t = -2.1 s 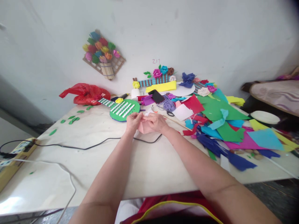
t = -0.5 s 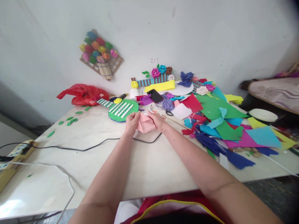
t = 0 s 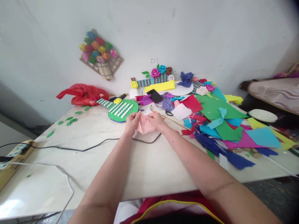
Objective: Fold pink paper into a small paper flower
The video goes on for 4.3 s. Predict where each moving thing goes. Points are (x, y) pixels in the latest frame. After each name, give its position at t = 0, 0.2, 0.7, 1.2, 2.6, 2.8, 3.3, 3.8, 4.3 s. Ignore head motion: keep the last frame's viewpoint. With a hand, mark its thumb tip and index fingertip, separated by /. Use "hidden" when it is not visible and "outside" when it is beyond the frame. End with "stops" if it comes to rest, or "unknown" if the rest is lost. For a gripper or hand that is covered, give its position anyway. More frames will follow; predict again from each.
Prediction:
pink folded paper: (146, 124) (145, 124) (146, 124) (147, 125) (150, 129) (151, 129) (150, 128) (149, 126) (148, 123)
left hand: (141, 112)/(139, 119) (142, 114)/(141, 119) (143, 116)/(142, 119) (145, 116)/(142, 120) (149, 121)/(148, 123) (148, 120)/(148, 123) (148, 119)/(145, 123) (146, 117)/(143, 121) (145, 115)/(141, 120)

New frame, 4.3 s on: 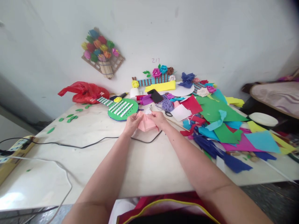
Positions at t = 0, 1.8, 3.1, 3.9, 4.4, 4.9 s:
left hand: (144, 115)/(140, 119) (141, 116)/(138, 119) (140, 116)/(140, 116) (139, 117)/(140, 116) (143, 117)/(140, 116) (142, 116)/(139, 110)
right hand: (146, 115)/(151, 120) (149, 116)/(152, 116) (150, 117)/(148, 113) (152, 117)/(148, 116) (148, 116)/(148, 116) (148, 117)/(146, 113)

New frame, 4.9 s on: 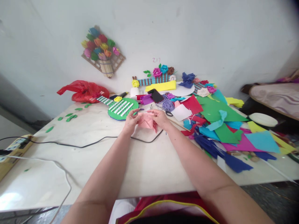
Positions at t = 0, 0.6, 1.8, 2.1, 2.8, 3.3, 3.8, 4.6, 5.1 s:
pink folded paper: (147, 121) (145, 121) (145, 122) (145, 122) (148, 127) (149, 127) (148, 126) (145, 121) (145, 122)
left hand: (143, 115)/(140, 110) (145, 115)/(145, 117) (144, 116)/(143, 117) (145, 117)/(144, 118) (149, 122)/(145, 123) (150, 122)/(145, 123) (148, 119)/(145, 121) (145, 116)/(142, 118) (144, 115)/(142, 118)
right hand: (149, 117)/(146, 112) (147, 116)/(145, 114) (146, 114)/(150, 119) (145, 115)/(149, 121) (144, 116)/(146, 117) (145, 116)/(147, 118) (146, 113)/(148, 119) stops

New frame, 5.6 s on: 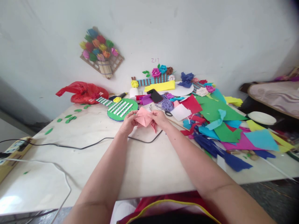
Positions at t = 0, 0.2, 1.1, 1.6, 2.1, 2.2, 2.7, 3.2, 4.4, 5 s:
left hand: (139, 115)/(139, 113) (141, 117)/(140, 114) (141, 116)/(140, 118) (143, 117)/(140, 118) (143, 118)/(139, 118) (143, 118)/(139, 118) (142, 118)/(141, 118) (144, 118)/(142, 118) (143, 118)/(141, 117) (139, 115)/(138, 113)
right hand: (147, 115)/(150, 118) (148, 114)/(150, 117) (148, 114)/(151, 118) (147, 115)/(150, 118) (147, 115)/(149, 118) (147, 115)/(149, 118) (146, 117)/(149, 119) (146, 117)/(147, 119) (145, 115)/(147, 119) (150, 118)/(143, 110)

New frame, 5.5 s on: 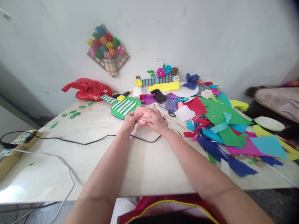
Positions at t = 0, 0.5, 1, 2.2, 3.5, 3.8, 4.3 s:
right hand: (146, 120)/(141, 119) (145, 120)/(141, 120) (143, 119)/(143, 119) (144, 117)/(147, 118) (149, 115)/(148, 118) (154, 110)/(152, 111) (148, 116)/(152, 118)

